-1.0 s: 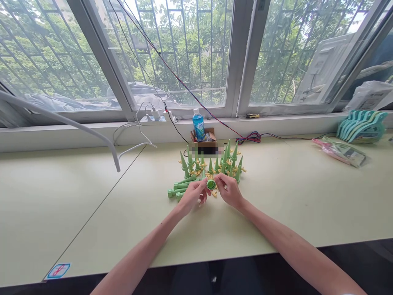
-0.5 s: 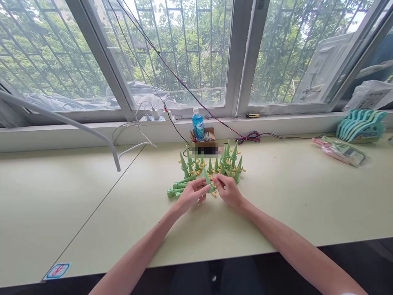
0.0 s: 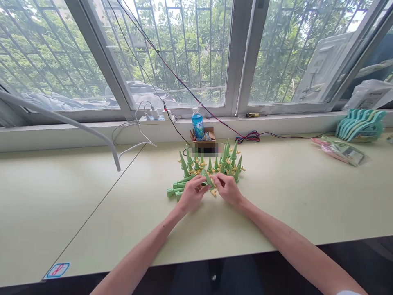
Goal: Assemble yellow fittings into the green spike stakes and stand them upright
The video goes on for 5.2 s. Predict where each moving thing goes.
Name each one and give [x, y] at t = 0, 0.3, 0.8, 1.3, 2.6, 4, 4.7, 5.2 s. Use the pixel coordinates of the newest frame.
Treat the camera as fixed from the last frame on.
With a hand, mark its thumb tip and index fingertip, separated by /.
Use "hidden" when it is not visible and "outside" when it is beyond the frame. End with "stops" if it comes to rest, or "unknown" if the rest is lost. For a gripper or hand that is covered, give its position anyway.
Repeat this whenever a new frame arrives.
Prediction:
left hand: [211, 185]/[213, 182] [205, 177]/[204, 184] [208, 179]/[205, 189] [207, 177]/[209, 192] [208, 179]/[209, 180] [206, 176]/[203, 186] [207, 180]/[207, 190] [205, 176]/[207, 181]

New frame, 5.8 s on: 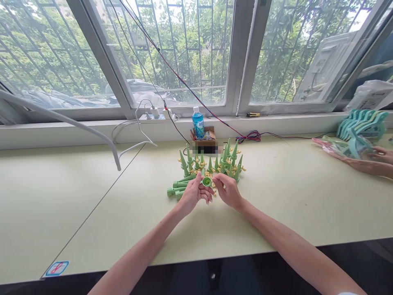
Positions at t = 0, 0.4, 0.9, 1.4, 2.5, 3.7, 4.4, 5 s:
left hand: [202, 172]/[207, 182] [203, 174]/[210, 182] [209, 181]/[211, 182] [213, 189]/[212, 181] [202, 173]/[206, 177] [209, 180]/[211, 180] [215, 191]/[210, 178] [212, 187]/[205, 173]

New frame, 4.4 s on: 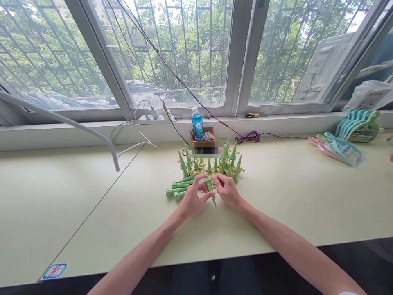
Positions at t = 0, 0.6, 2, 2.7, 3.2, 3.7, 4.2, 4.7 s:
green spike stake with yellow fitting: [210, 188] [209, 182] [208, 188] [208, 185] [209, 186] [212, 175] [208, 184] [209, 185]
left hand: [214, 192]/[209, 178] [211, 188]/[204, 174] [208, 181]/[207, 182] [213, 190]/[209, 180] [213, 193]/[213, 180] [208, 182]/[204, 172] [207, 178]/[208, 178] [211, 185]/[207, 179]

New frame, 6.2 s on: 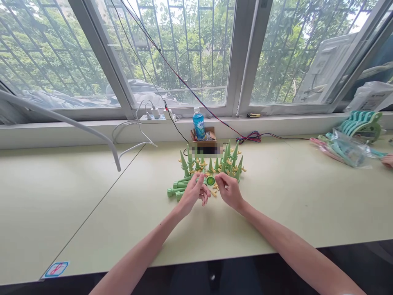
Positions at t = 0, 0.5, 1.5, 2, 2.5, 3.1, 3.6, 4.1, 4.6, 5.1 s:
green spike stake with yellow fitting: [211, 181] [208, 187] [209, 186] [208, 182] [209, 188] [209, 189] [210, 187] [210, 180] [208, 186] [208, 187]
left hand: [204, 174]/[208, 177] [208, 177]/[208, 178] [213, 193]/[213, 176] [205, 177]/[203, 175] [210, 181]/[205, 177] [214, 189]/[207, 177] [214, 192]/[210, 180] [212, 186]/[208, 176] [205, 176]/[208, 176] [208, 180]/[207, 175]

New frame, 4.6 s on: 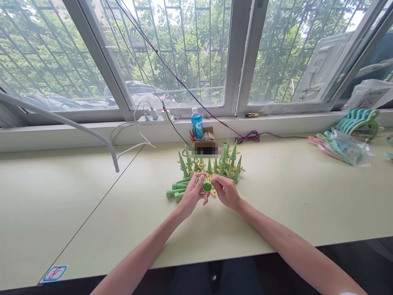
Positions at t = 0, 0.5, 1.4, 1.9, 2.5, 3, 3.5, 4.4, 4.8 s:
left hand: [204, 176]/[207, 176] [207, 181]/[206, 175] [211, 194]/[214, 180] [207, 186]/[209, 174] [208, 182]/[206, 173] [208, 182]/[207, 173] [206, 181]/[207, 172] stops
right hand: [213, 181]/[214, 188] [212, 182]/[215, 190] [210, 183]/[218, 190] [209, 179]/[216, 188] [210, 180]/[215, 189] [209, 184]/[214, 192] [203, 194]/[215, 195] [201, 196]/[212, 198] [205, 194]/[212, 198]

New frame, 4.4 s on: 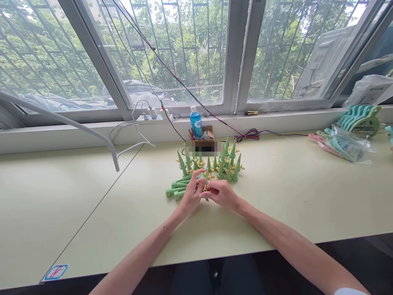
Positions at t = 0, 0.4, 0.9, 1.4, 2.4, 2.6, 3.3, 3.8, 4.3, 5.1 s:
left hand: [206, 179]/[207, 172] [205, 178]/[205, 176] [210, 185]/[207, 187] [209, 183]/[209, 187] [195, 172]/[201, 181] [196, 172]/[199, 180] [196, 172]/[202, 179] [195, 171]/[199, 176] [201, 177]/[202, 176] [200, 182]/[207, 179]
right hand: [201, 195]/[212, 197] [204, 192]/[212, 196] [209, 193]/[212, 198] [208, 196]/[216, 198] [214, 180]/[214, 184] [215, 181]/[213, 181] [214, 183]/[214, 185] [213, 179]/[214, 182] [211, 179]/[210, 181] [210, 179]/[207, 179]

